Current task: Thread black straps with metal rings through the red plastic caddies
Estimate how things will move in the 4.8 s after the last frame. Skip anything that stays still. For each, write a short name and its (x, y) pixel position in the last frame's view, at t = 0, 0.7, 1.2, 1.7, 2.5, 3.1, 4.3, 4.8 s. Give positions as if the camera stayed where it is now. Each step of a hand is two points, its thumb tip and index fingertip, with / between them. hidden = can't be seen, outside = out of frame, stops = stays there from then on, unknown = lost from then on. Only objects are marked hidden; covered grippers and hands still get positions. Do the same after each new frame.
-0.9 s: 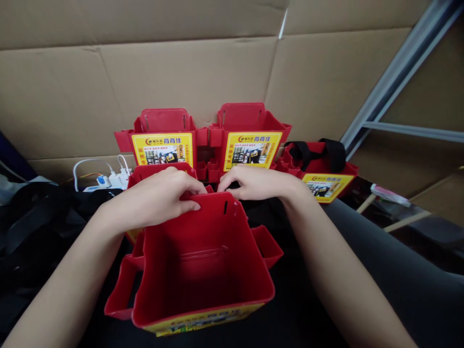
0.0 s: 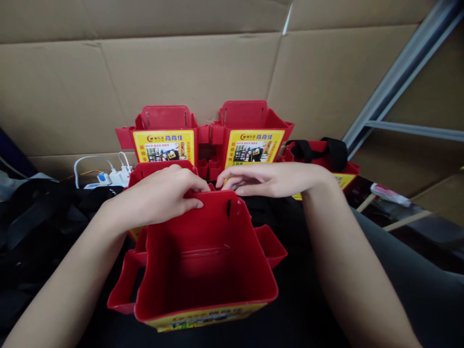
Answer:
red plastic caddy with yellow label: (202, 261) (202, 260) (202, 260) (216, 268) (216, 268) (215, 267) (215, 264) (215, 262)
black strap with metal rings: (260, 206) (225, 210) (224, 213) (210, 204) (241, 237) (215, 247) (222, 208) (227, 275)
left hand: (200, 201)/(203, 206) (200, 201)/(210, 203) (195, 199)/(202, 202) (222, 213)/(243, 195) (246, 260)/(239, 257) (231, 210)/(218, 208) (213, 212)/(209, 218) (159, 280)/(161, 290)
right hand: (238, 195)/(216, 190) (236, 204)/(221, 213) (230, 199)/(227, 216) (229, 148)/(222, 144) (257, 206)/(236, 210) (234, 206)/(236, 215) (233, 206)/(230, 211) (249, 208)/(225, 208)

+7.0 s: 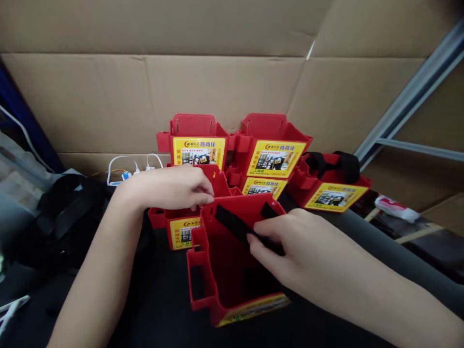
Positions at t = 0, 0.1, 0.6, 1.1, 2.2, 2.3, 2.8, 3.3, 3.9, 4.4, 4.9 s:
red plastic caddy with yellow label: (248, 261) (247, 261) (250, 262) (250, 263) (250, 261) (251, 262) (252, 263) (259, 256) (265, 261) (269, 263) (269, 264)
black strap with metal rings: (243, 232) (241, 235) (237, 230) (233, 229) (234, 237) (228, 236) (229, 233) (248, 249) (249, 232) (252, 263) (247, 267)
left hand: (209, 201)/(200, 210) (207, 199)/(203, 210) (203, 201)/(202, 212) (204, 200)/(203, 213) (205, 203)/(203, 212) (204, 205)/(202, 217) (205, 207)/(208, 213) (210, 196)/(212, 202) (169, 173)/(177, 169) (157, 178)/(170, 174) (153, 179)/(160, 181)
right hand: (249, 235)/(274, 255) (250, 240)/(273, 258) (248, 230)/(267, 247) (239, 229)/(264, 248) (228, 234)/(234, 254) (227, 236)/(226, 250) (231, 232)/(225, 241) (246, 191)/(232, 197) (249, 199)/(234, 202) (253, 200)/(236, 200) (254, 202)/(237, 201)

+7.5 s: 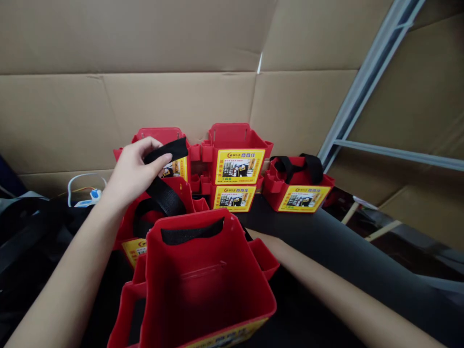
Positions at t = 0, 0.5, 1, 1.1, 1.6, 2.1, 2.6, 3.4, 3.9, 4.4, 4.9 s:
black strap with metal rings: (167, 193) (158, 196) (161, 197) (167, 199) (196, 174) (209, 187) (209, 189) (202, 197) (209, 198) (204, 188) (198, 186)
left hand: (171, 158)/(165, 159) (164, 162)/(160, 163) (170, 165)/(171, 165) (171, 165)/(175, 167) (187, 177)/(193, 183) (178, 174)/(195, 158) (195, 177)/(204, 167) (186, 185)/(186, 181) (189, 217)/(191, 222) (192, 181)/(196, 185) (191, 176)/(191, 180)

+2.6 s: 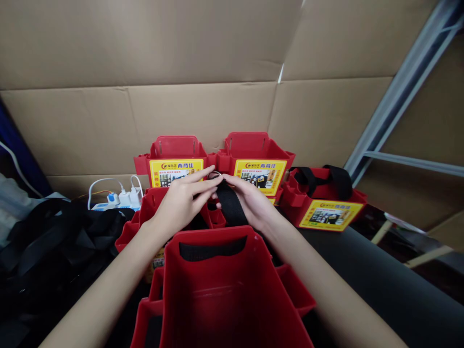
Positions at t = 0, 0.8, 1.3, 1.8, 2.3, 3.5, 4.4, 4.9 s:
black strap with metal rings: (228, 201) (221, 210) (229, 212) (223, 200) (216, 197) (194, 192) (209, 209) (200, 200)
left hand: (214, 188)/(224, 178) (205, 197)/(205, 192) (208, 232)/(210, 237) (211, 193)/(214, 197) (210, 187)/(209, 191) (58, 116)/(43, 111) (211, 196)/(207, 189) (201, 193)/(208, 188)
right hand: (223, 176)/(213, 176) (210, 195)/(203, 183) (213, 193)/(206, 183) (223, 181)/(213, 170) (215, 192)/(207, 177) (217, 202)/(208, 193) (209, 197)/(208, 195) (217, 186)/(217, 185)

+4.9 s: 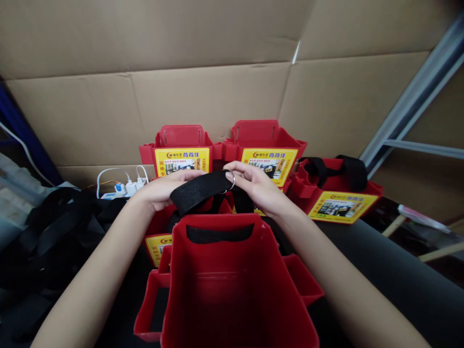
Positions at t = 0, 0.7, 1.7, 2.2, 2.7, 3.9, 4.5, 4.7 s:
black strap with metal rings: (207, 189) (206, 191) (234, 190) (224, 195) (227, 192) (226, 189) (233, 191) (234, 191)
left hand: (208, 182)/(214, 177) (212, 176)/(218, 176) (220, 188)/(219, 190) (220, 188)/(221, 188) (216, 190)/(216, 192) (217, 188)/(215, 186) (222, 193)/(225, 188) (226, 196)/(225, 190)
right hand: (224, 174)/(223, 174) (228, 169)/(228, 168) (291, 142)/(281, 126) (241, 185)/(225, 187) (258, 203)/(255, 207) (225, 189)/(221, 185) (228, 188)/(235, 185) (229, 190)/(238, 185)

